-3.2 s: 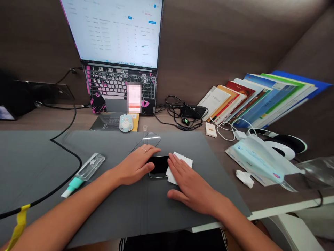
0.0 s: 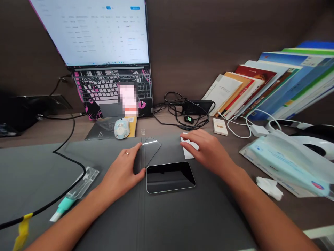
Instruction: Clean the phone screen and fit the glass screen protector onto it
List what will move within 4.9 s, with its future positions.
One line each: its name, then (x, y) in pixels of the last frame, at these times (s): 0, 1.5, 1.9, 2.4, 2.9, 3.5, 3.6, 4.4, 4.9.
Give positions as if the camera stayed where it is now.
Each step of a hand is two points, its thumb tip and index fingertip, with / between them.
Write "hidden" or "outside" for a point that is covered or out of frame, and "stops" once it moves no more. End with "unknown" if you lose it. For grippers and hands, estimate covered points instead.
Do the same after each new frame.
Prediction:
clear glass screen protector: (148, 152) (140, 182) (142, 186) (147, 187) (158, 176) (158, 178) (157, 178) (156, 178) (160, 177)
left hand: (142, 166)/(140, 143) (142, 172)/(156, 163) (142, 172)/(158, 159) (132, 155)/(156, 156) (153, 198)/(156, 160) (152, 193)/(154, 165) stops
right hand: (182, 143)/(179, 137) (159, 178)/(146, 166) (159, 184)/(146, 164) (159, 198)/(151, 160) (169, 185)/(161, 164) (169, 187)/(161, 165) (169, 186)/(161, 165) (169, 187)/(162, 165) (172, 174)/(166, 154)

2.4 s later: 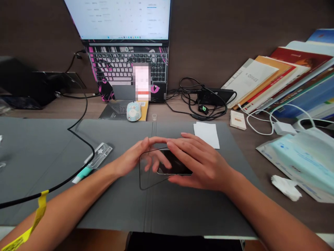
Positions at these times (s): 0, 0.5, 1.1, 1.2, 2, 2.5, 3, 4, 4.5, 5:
clear glass screen protector: (163, 167) (173, 161) (172, 162) (172, 162) (172, 162) (177, 162) stops
left hand: (148, 136)/(170, 141) (164, 179)/(168, 146) (162, 175)/(165, 150) (162, 175)/(165, 151) (162, 174)/(166, 151) (161, 175)/(165, 151) (161, 175)/(166, 151) (161, 173)/(163, 157) (162, 174)/(167, 152) (161, 175)/(166, 151)
right hand: (172, 179)/(169, 142) (180, 170)/(173, 150) (179, 172)/(173, 151) (179, 172)/(173, 151) (179, 173)/(173, 151) (184, 160)/(179, 141) (197, 140)/(192, 143) (171, 164)/(163, 163) (181, 159)/(176, 165) (195, 160)/(189, 166)

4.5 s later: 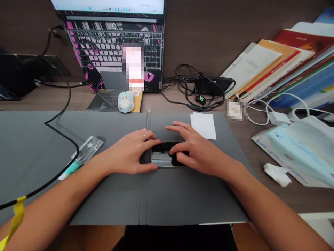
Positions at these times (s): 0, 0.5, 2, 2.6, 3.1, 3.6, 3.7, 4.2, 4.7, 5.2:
right hand: (177, 151)/(172, 157) (191, 151)/(186, 158) (199, 135)/(196, 139) (191, 147)/(190, 143) (180, 149)/(179, 143) (185, 147)/(183, 139) (178, 149)/(177, 141) (179, 141)/(178, 146) (168, 158)/(163, 159) (169, 153)/(164, 155)

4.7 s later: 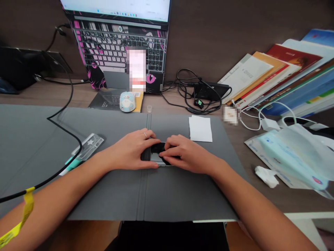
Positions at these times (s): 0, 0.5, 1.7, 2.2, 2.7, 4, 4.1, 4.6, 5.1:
white folded cleaning wipe: (200, 129) (200, 129) (184, 153) (181, 151) (188, 156) (166, 161) (164, 160) (165, 159) (168, 160)
left hand: (158, 165)/(161, 144) (158, 166)/(161, 144) (159, 166)/(161, 143) (158, 165)/(161, 144) (158, 166)/(161, 144) (153, 169)/(165, 134) (153, 167)/(164, 132) (154, 169)/(165, 133) (155, 172)/(167, 136)
right hand: (167, 157)/(162, 158) (168, 152)/(164, 154) (192, 156)/(191, 159) (169, 188)/(173, 148) (172, 187)/(178, 151) (144, 180)/(160, 166) (142, 175)/(157, 162) (161, 168)/(164, 165) (161, 181)/(164, 159)

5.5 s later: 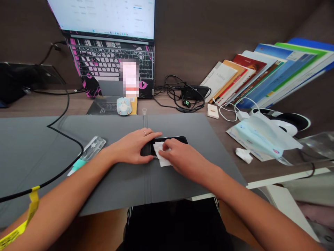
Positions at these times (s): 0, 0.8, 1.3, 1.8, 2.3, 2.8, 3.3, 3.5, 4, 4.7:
white folded cleaning wipe: (163, 153) (171, 154) (164, 154) (176, 153) (170, 154) (181, 153) (156, 156) (162, 155) (178, 153) (171, 141)
right hand: (171, 157)/(163, 157) (169, 152)/(168, 156) (161, 153)/(161, 157) (173, 152)/(174, 158) (169, 153)/(169, 158) (181, 153)/(181, 158) (160, 156)/(158, 161) (164, 156)/(163, 161) (178, 153)/(179, 160) (171, 140)/(171, 144)

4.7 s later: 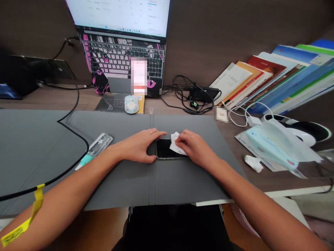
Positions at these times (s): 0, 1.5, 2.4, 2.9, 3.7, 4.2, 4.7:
white folded cleaning wipe: (177, 144) (165, 142) (166, 140) (179, 140) (166, 151) (186, 144) (167, 142)
left hand: (155, 155)/(169, 135) (162, 159)/(164, 139) (162, 159)/(164, 135) (162, 159)/(164, 139) (161, 161)/(163, 141) stops
right hand: (178, 142)/(177, 147) (166, 139)/(164, 143) (166, 139)/(165, 141) (180, 139)/(180, 142) (166, 150)/(166, 154) (187, 141)/(187, 146) (169, 138)/(168, 142)

